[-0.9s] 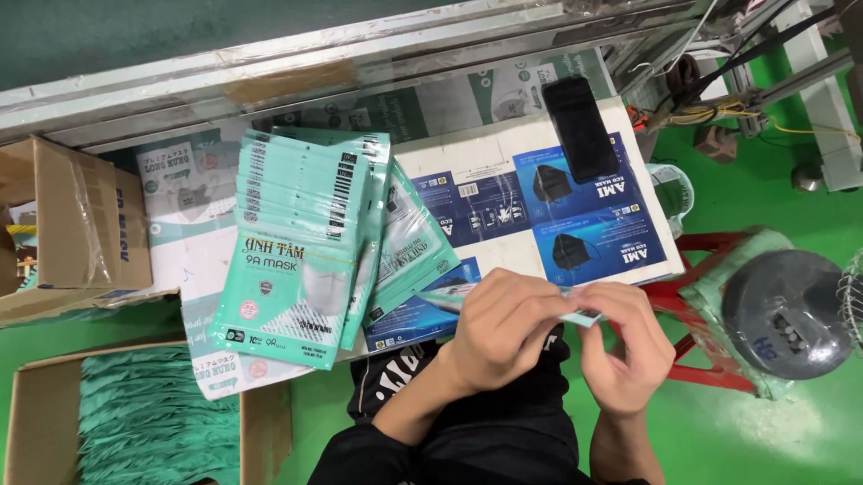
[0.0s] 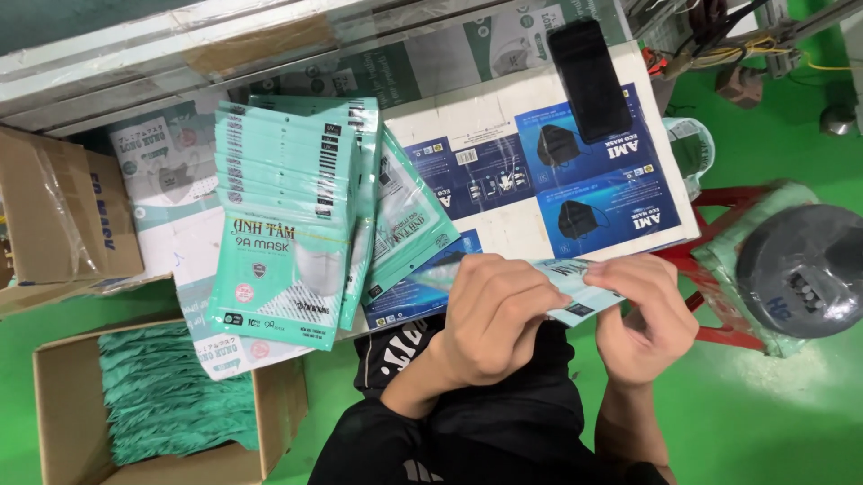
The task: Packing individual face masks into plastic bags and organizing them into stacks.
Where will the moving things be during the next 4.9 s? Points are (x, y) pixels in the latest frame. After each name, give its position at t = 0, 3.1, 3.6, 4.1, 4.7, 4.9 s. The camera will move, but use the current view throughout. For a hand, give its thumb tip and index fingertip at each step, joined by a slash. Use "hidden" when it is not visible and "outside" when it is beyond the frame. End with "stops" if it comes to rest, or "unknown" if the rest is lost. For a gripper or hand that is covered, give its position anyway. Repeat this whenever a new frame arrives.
stack of pink face masks: hidden hidden outside (519, 185) (505, 213) (499, 208)
left hand: (555, 298)/(559, 293) (552, 235)/(553, 210) (469, 194)/(446, 159) (508, 235)/(505, 199) (507, 258)/(496, 185) (507, 254)/(486, 184)

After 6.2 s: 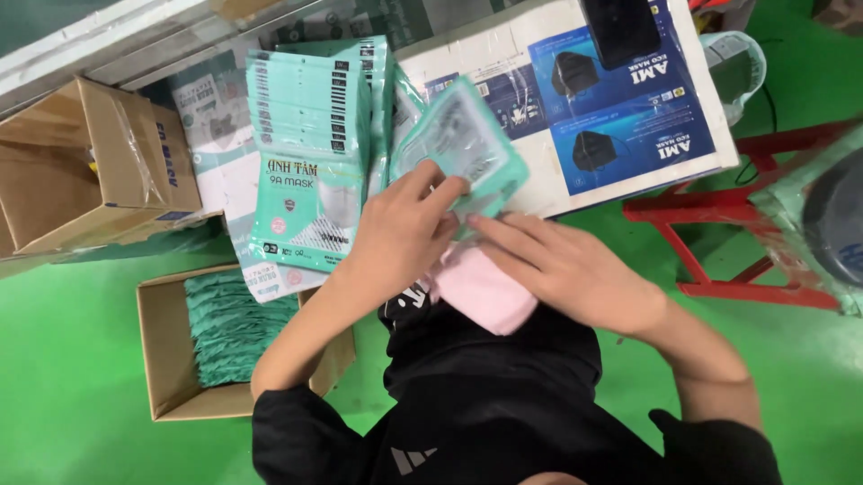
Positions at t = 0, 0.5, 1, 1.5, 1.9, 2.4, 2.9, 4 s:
stack of pink face masks: (483, 286) (605, 200) (611, 149) (568, 164) (518, 112) (546, 222) hidden hidden
teal plastic mask bag: (458, 155) (505, 83) (483, 103) (495, 83) (526, 102) (542, 219) (533, 219) (542, 214)
left hand: (443, 221)/(454, 193) (490, 162)/(509, 116) (552, 166)/(552, 125) (532, 170)/(539, 145) (554, 184)/(555, 162) (525, 212)/(522, 186) (545, 232)/(542, 209) (503, 216)/(493, 200)
right hand: (529, 278)/(492, 248) (618, 216)/(648, 154) (593, 167)/(611, 131) (570, 180)/(588, 139) (568, 159)/(577, 138) (593, 203)/(584, 178) (584, 224)/(576, 204) (616, 211)/(622, 196)

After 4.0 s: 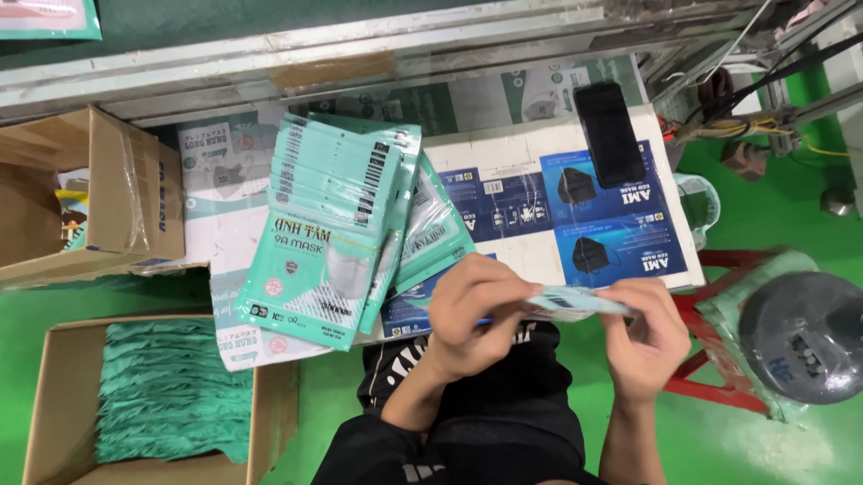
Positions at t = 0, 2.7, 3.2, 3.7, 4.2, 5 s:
stack of pink face masks: hidden hidden hidden hidden (510, 192) (518, 240)
left hand: (523, 300)/(526, 287) (553, 264)/(558, 239) (559, 262)/(559, 237) (474, 206)/(458, 173) (500, 225)/(495, 197) (519, 267)/(509, 206)

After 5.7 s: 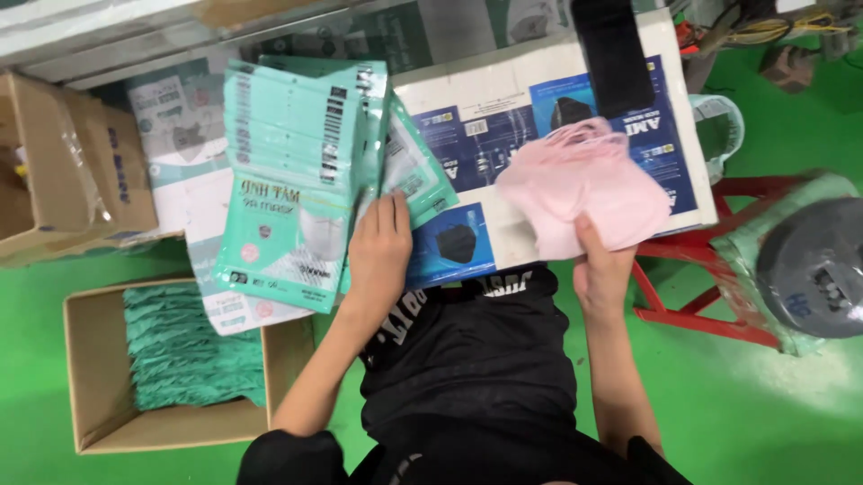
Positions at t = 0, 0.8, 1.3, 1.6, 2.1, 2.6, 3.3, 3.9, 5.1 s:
stack of pink face masks: (583, 191) (513, 318) (512, 296) (615, 289) (579, 224) (558, 196) (551, 182) hidden hidden
teal plastic mask bag: (411, 168) (408, 166) (504, 173) (516, 137) (457, 136) (476, 119) (520, 154) (513, 246) (506, 243)
left hand: (393, 228)/(395, 189) (403, 228)/(407, 204) (479, 211)/(501, 172) (486, 195)/(499, 155) (517, 210)/(514, 173) (520, 209)/(525, 186) (558, 264)/(575, 246) (525, 277)/(524, 240) (463, 273)/(439, 274)
right hand: (576, 218)/(606, 183) (542, 323)/(527, 280) (564, 290)/(539, 257) (579, 293)/(585, 241) (572, 234)/(596, 190) (552, 216)/(565, 182) (562, 235)/(574, 189) (574, 259)/(567, 236) (537, 231)/(538, 223)

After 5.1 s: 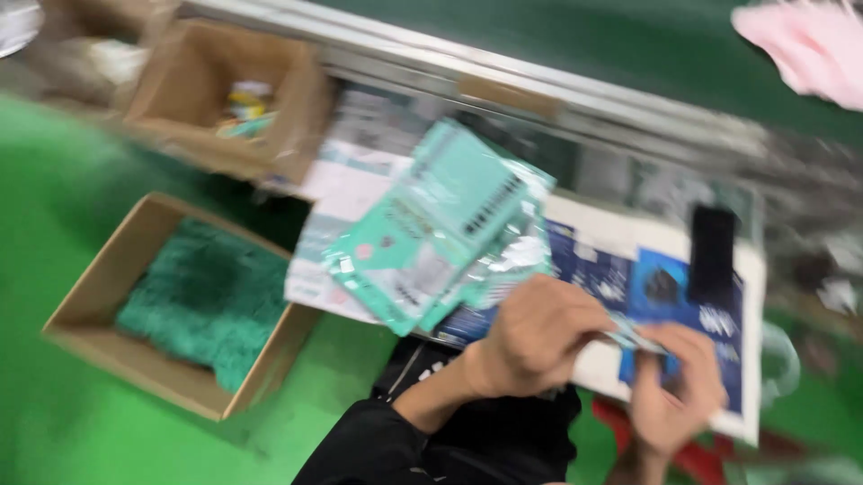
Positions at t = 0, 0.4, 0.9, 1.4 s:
teal plastic mask bag: (623, 333) (611, 310) (556, 229) (551, 40)
left hand: (609, 329)/(611, 316) (572, 295)/(571, 283) (475, 226)/(465, 211) (132, 207)/outside
right hand: (637, 340)/(646, 334) (631, 317)/(638, 316) (614, 216)/(605, 219) unknown

